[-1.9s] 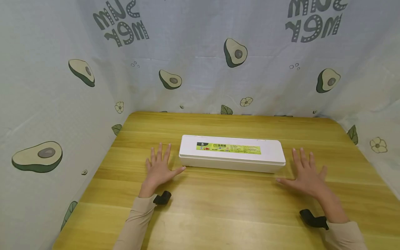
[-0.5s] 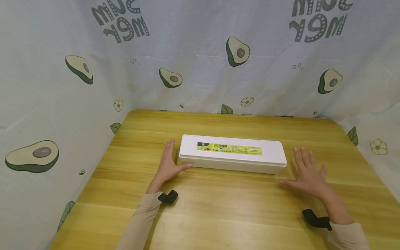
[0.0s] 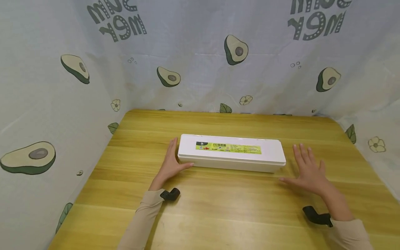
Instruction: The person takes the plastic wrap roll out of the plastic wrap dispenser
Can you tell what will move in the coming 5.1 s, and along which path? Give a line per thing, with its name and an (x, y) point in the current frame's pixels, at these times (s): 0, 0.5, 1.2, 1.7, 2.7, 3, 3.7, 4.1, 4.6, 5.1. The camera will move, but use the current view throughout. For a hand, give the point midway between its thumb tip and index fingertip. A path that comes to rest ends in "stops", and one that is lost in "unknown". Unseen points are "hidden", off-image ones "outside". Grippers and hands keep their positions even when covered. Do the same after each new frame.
right hand: (296, 162) (298, 163) (299, 160) (297, 158) (281, 152) (276, 151) (266, 150) (261, 149) (253, 148) (247, 149)

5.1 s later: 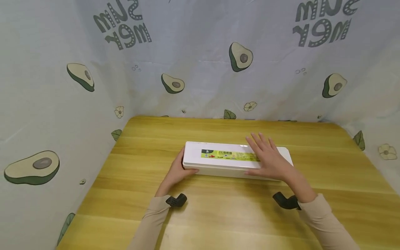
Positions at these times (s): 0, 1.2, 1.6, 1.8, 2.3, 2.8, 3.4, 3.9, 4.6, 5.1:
white dispenser lid with green label: (238, 156) (238, 156) (238, 156) (238, 156) (241, 153) (244, 154) (250, 154) (255, 155) (262, 156) (267, 157)
right hand: (253, 156) (232, 161) (232, 159) (232, 159) (234, 157) (237, 158) (243, 157) (247, 157) (253, 159) (257, 159)

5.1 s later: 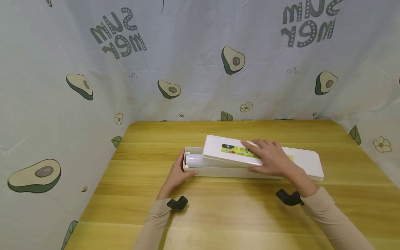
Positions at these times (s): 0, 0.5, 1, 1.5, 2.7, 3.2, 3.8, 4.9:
white dispenser lid with green label: (262, 155) (268, 156) (274, 156) (284, 156) (302, 158) (308, 158) (319, 160) (338, 168)
right hand: (253, 157) (258, 157) (264, 157) (274, 156) (291, 155) (297, 153) (306, 153) (325, 158)

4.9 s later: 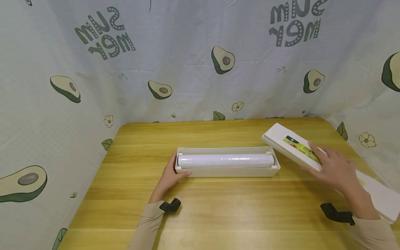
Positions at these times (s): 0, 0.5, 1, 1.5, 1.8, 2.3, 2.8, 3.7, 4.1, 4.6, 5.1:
white dispenser lid with green label: (326, 164) (330, 166) (334, 167) (339, 165) (341, 164) (349, 165) (354, 167) (361, 170) (364, 173) (367, 174) (367, 175)
right hand: (314, 154) (317, 156) (323, 156) (331, 155) (336, 154) (346, 156) (352, 157) (359, 162) (363, 164) (367, 165) (366, 165)

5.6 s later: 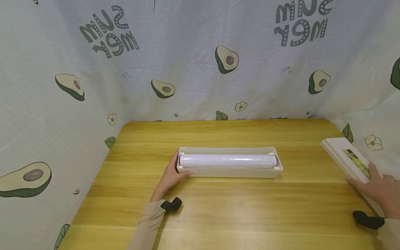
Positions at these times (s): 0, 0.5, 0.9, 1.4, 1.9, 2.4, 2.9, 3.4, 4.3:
right hand: (372, 169) (372, 167) (363, 160) (352, 157) (349, 156) (344, 154) (336, 153) (330, 151) (321, 149)

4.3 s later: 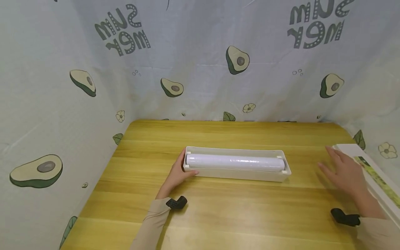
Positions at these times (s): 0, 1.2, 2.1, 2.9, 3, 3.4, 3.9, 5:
right hand: (332, 154) (323, 154) (313, 154) (305, 154) (304, 154) (300, 154) (295, 153) (283, 152)

